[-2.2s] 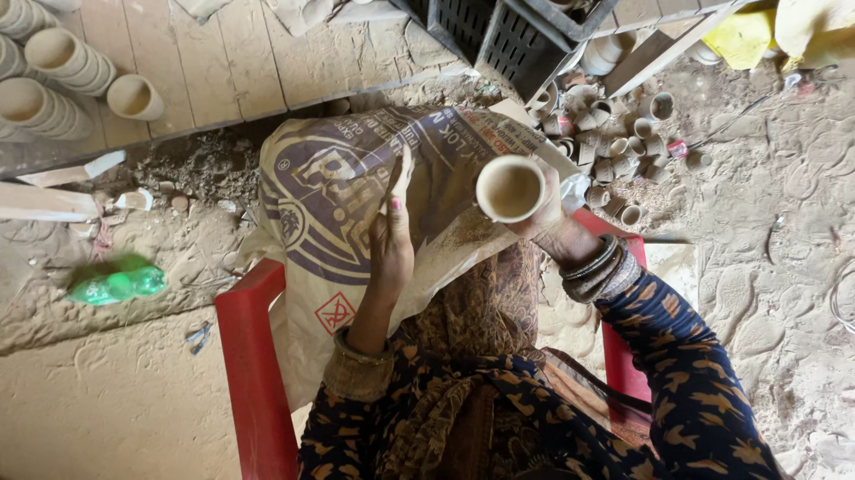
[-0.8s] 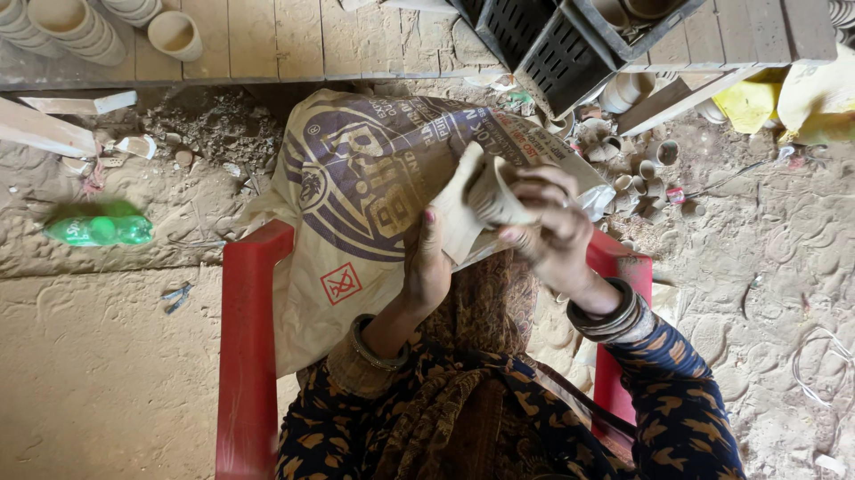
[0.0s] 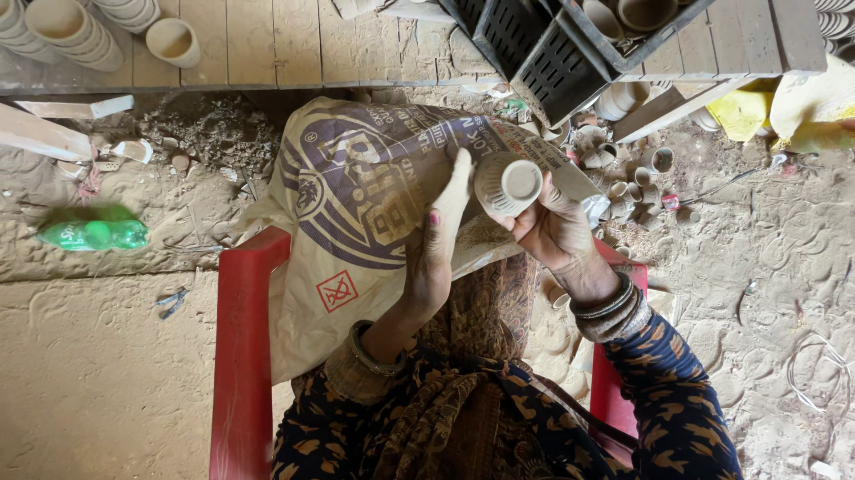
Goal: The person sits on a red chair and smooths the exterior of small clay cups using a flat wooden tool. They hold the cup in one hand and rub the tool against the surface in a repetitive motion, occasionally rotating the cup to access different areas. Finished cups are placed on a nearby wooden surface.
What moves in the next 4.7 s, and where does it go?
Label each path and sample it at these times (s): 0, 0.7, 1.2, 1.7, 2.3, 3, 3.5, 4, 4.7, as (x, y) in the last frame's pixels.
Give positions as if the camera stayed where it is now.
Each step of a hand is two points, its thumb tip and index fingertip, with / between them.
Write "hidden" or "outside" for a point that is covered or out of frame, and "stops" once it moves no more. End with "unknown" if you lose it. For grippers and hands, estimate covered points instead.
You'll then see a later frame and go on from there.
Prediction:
small ribbed clay cup: (508, 184) (503, 199) (496, 213) (494, 205) (501, 209) (488, 217) (480, 222) (480, 219) (481, 215)
flat beige smoothing tool: (452, 200) (451, 202) (469, 203) (443, 191) (476, 195) (473, 185) (433, 183) (474, 196) (429, 189)
left hand: (430, 213)/(456, 191) (434, 215)/(459, 213) (456, 228)/(472, 190) (429, 219)/(445, 189) (496, 231)/(484, 189) (493, 214)/(486, 180) (429, 211)/(435, 179) (486, 230)/(488, 197) (407, 204)/(434, 187)
right hand: (547, 180)/(525, 169) (507, 235)/(508, 205) (496, 247)/(495, 215) (500, 238)/(502, 220) (495, 232)/(490, 218) (500, 232)/(498, 227) (491, 253)/(485, 237) (492, 235)/(484, 227) (495, 246)/(488, 233)

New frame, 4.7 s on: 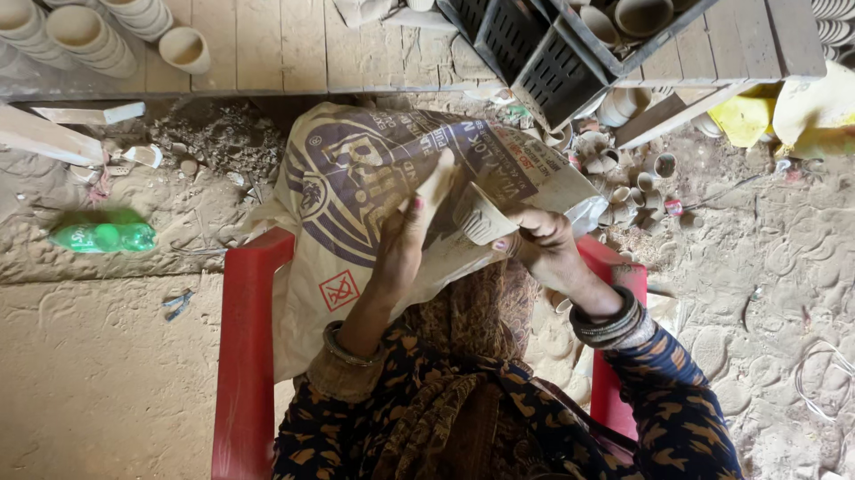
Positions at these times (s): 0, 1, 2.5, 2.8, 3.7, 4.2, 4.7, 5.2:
small ribbed clay cup: (485, 216) (509, 211) (490, 221) (501, 215) (507, 215) (480, 239) (470, 221) (480, 244)
flat beige smoothing tool: (434, 191) (453, 190) (443, 205) (454, 218) (464, 226) (464, 200) (431, 213) (463, 212)
left hand: (413, 204)/(440, 189) (451, 211)/(459, 177) (414, 215)/(444, 198) (441, 239)/(457, 227) (449, 251)/(473, 228) (461, 209)/(481, 191) (414, 212)/(454, 201) (429, 219)/(466, 198)
right hand: (498, 246)/(492, 233) (487, 242)/(476, 233) (511, 256)/(506, 240) (530, 240)/(522, 218) (518, 257)/(514, 233) (492, 266)/(480, 260) (489, 262)/(473, 252) (500, 272)/(516, 222)

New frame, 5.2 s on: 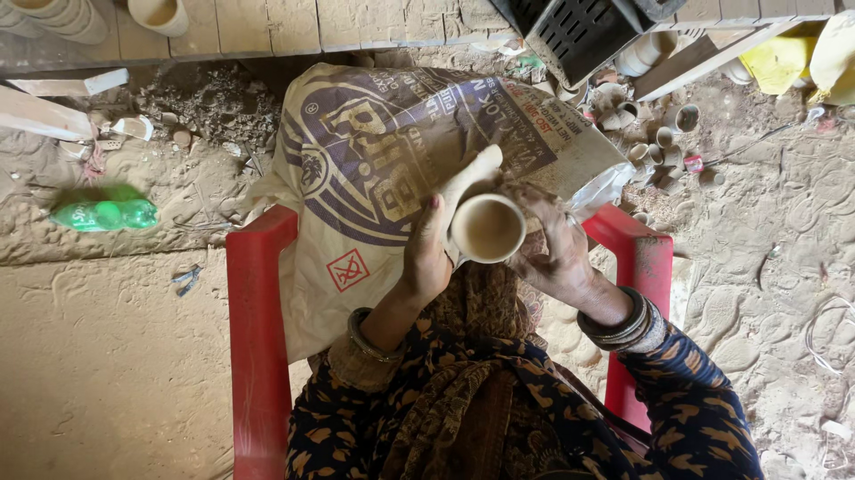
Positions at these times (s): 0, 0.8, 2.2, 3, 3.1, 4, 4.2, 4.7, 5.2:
small ribbed clay cup: (488, 228) (486, 182) (177, 28) (184, 1) stops
flat beige smoothing tool: (468, 184) (359, 127) hidden (439, 162) (438, 159) (430, 165) (431, 167) (436, 163) (436, 161)
white sack with purple print: (410, 179) (410, 179) (410, 179) (410, 179) (439, 152) (439, 169) (447, 182) (449, 155) (444, 169)
left hand: (431, 194)/(471, 167) (342, 118)/(372, 89) (436, 189)/(427, 194) (441, 177)/(439, 156) (440, 173)/(440, 151) (432, 176)/(434, 160) (434, 176)/(436, 161) (437, 175)/(439, 166) (442, 179)/(439, 169)
right hand: (508, 247)/(526, 195) (507, 224)/(536, 166) (234, 71)/(218, 34) (548, 195)/(566, 149) (545, 211)/(569, 164) (584, 242)/(568, 244) (569, 296)/(551, 293) (566, 201)/(579, 170) (549, 206)/(569, 185)

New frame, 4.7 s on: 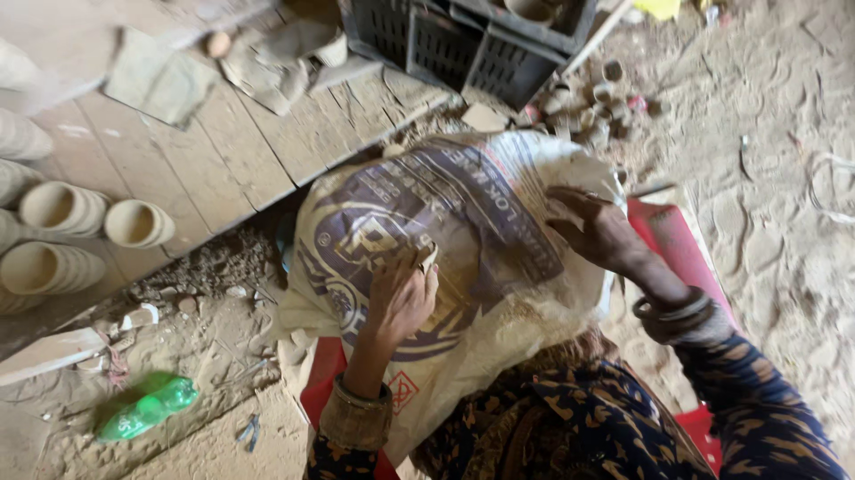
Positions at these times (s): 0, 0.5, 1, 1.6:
right hand: (555, 233)/(554, 200) (537, 232)/(546, 204) (548, 238)/(541, 220) (546, 235)/(559, 214)

